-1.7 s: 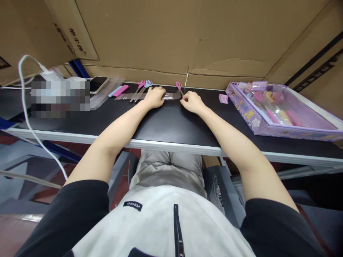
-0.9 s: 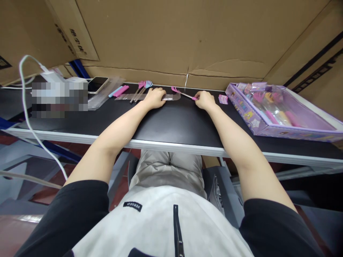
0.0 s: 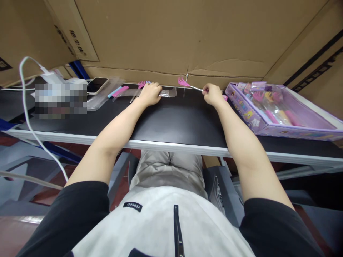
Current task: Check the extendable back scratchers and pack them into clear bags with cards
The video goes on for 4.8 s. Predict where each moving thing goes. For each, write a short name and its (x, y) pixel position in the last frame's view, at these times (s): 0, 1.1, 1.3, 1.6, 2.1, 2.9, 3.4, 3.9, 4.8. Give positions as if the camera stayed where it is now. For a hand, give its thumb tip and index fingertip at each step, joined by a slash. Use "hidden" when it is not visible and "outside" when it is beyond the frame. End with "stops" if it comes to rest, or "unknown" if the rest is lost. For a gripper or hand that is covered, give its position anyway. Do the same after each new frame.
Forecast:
pink extendable back scratcher: (199, 89) (196, 95) (196, 95) (194, 95) (189, 97) (177, 100) (167, 99) (172, 94) (171, 93)
clear plastic bag: (146, 93) (147, 96) (147, 96) (147, 96) (148, 99) (148, 99) (148, 97) (152, 89) (155, 91)
left hand: (160, 97)/(163, 93) (167, 102)/(163, 95) (167, 102)/(163, 95) (167, 102)/(163, 94) (169, 103)/(167, 97) (167, 103)/(166, 100) (169, 103)/(169, 99) (154, 95)/(156, 86) (155, 96)/(157, 94)
right hand: (202, 93)/(199, 91) (196, 96)/(195, 96) (197, 96)/(195, 96) (194, 97)/(192, 97) (188, 98)/(186, 98) (184, 103)/(186, 101) (178, 102)/(180, 102) (180, 99)/(183, 98) (182, 96)/(186, 96)

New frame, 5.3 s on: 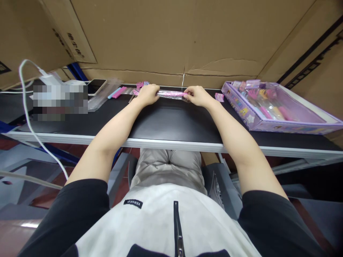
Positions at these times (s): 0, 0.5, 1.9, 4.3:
pink extendable back scratcher: (162, 94) (163, 97) (171, 100) (154, 103)
clear plastic bag: (158, 93) (163, 98) (170, 100) (156, 102)
left hand: (156, 97)/(158, 95) (160, 100)/(163, 100) (171, 98)/(170, 91) (157, 106)/(163, 101)
right hand: (179, 97)/(181, 98) (177, 96)/(179, 97) (169, 101)/(171, 99) (221, 99)/(221, 99)

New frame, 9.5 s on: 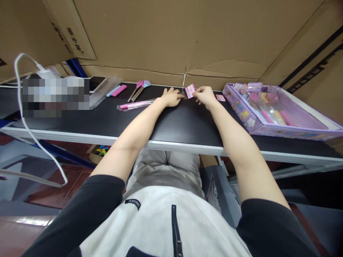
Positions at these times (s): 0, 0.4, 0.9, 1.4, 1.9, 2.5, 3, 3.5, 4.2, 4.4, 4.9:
left hand: (180, 100)/(185, 98) (182, 101)/(189, 101) (181, 104)/(186, 99) (183, 95)/(183, 91) (181, 91)/(180, 91) (182, 90)/(179, 91) (182, 90)/(180, 91) (184, 90)/(182, 92) (184, 90)/(182, 92) (183, 90)/(182, 92) (181, 90)/(181, 91)
right hand: (192, 96)/(194, 94) (193, 96)/(193, 94) (191, 99)/(191, 96) (188, 96)/(191, 92) (187, 97)/(192, 90) (186, 98)/(192, 91) (184, 95)/(188, 93) (184, 98)/(189, 95) (187, 93)/(190, 91) (187, 93)/(190, 90) (185, 91)/(192, 88)

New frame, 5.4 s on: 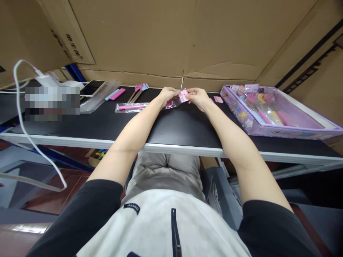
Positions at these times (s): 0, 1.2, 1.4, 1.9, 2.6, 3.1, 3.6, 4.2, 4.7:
pink extendable back scratcher: (147, 106) (149, 106) (149, 106) (149, 106) (147, 107) (166, 104) (171, 106) (172, 106) (169, 89)
clear plastic bag: (150, 106) (151, 105) (151, 105) (151, 105) (150, 106) (168, 104) (173, 105) (172, 106) (168, 87)
small pink card: (183, 96) (183, 100) (183, 100) (182, 102) (179, 100) (193, 96) (192, 91) (182, 92) (163, 66)
left hand: (180, 93)/(179, 93) (185, 94)/(182, 95) (184, 93)/(182, 95) (184, 95)/(182, 95) (174, 94)/(178, 92) (173, 103)/(172, 101) (172, 109)/(173, 106) (173, 107)/(176, 101) (171, 87)/(170, 84)
right hand: (182, 99)/(186, 93) (180, 99)/(188, 97) (180, 98)/(186, 97) (181, 100)/(187, 97) (179, 101)/(182, 100) (195, 99)/(196, 95) (195, 98)/(199, 92) (191, 98)/(193, 92) (177, 98)/(180, 94)

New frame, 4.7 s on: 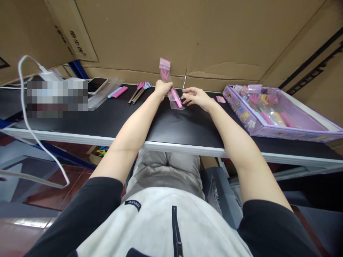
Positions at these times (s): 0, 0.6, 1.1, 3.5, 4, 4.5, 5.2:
pink extendable back scratcher: (171, 88) (168, 84) (174, 79) (255, 107) (255, 108) (254, 108) hidden
clear plastic bag: (170, 86) (167, 83) (172, 78) (254, 106) (254, 106) (253, 106) hidden
small pink card: (165, 64) (152, 64) (153, 56) (241, 83) (241, 85) (241, 85) hidden
right hand: (178, 97)/(182, 93) (177, 100)/(180, 93) (177, 95)/(180, 85) (246, 100)/(248, 103) (241, 108)/(245, 108) unknown

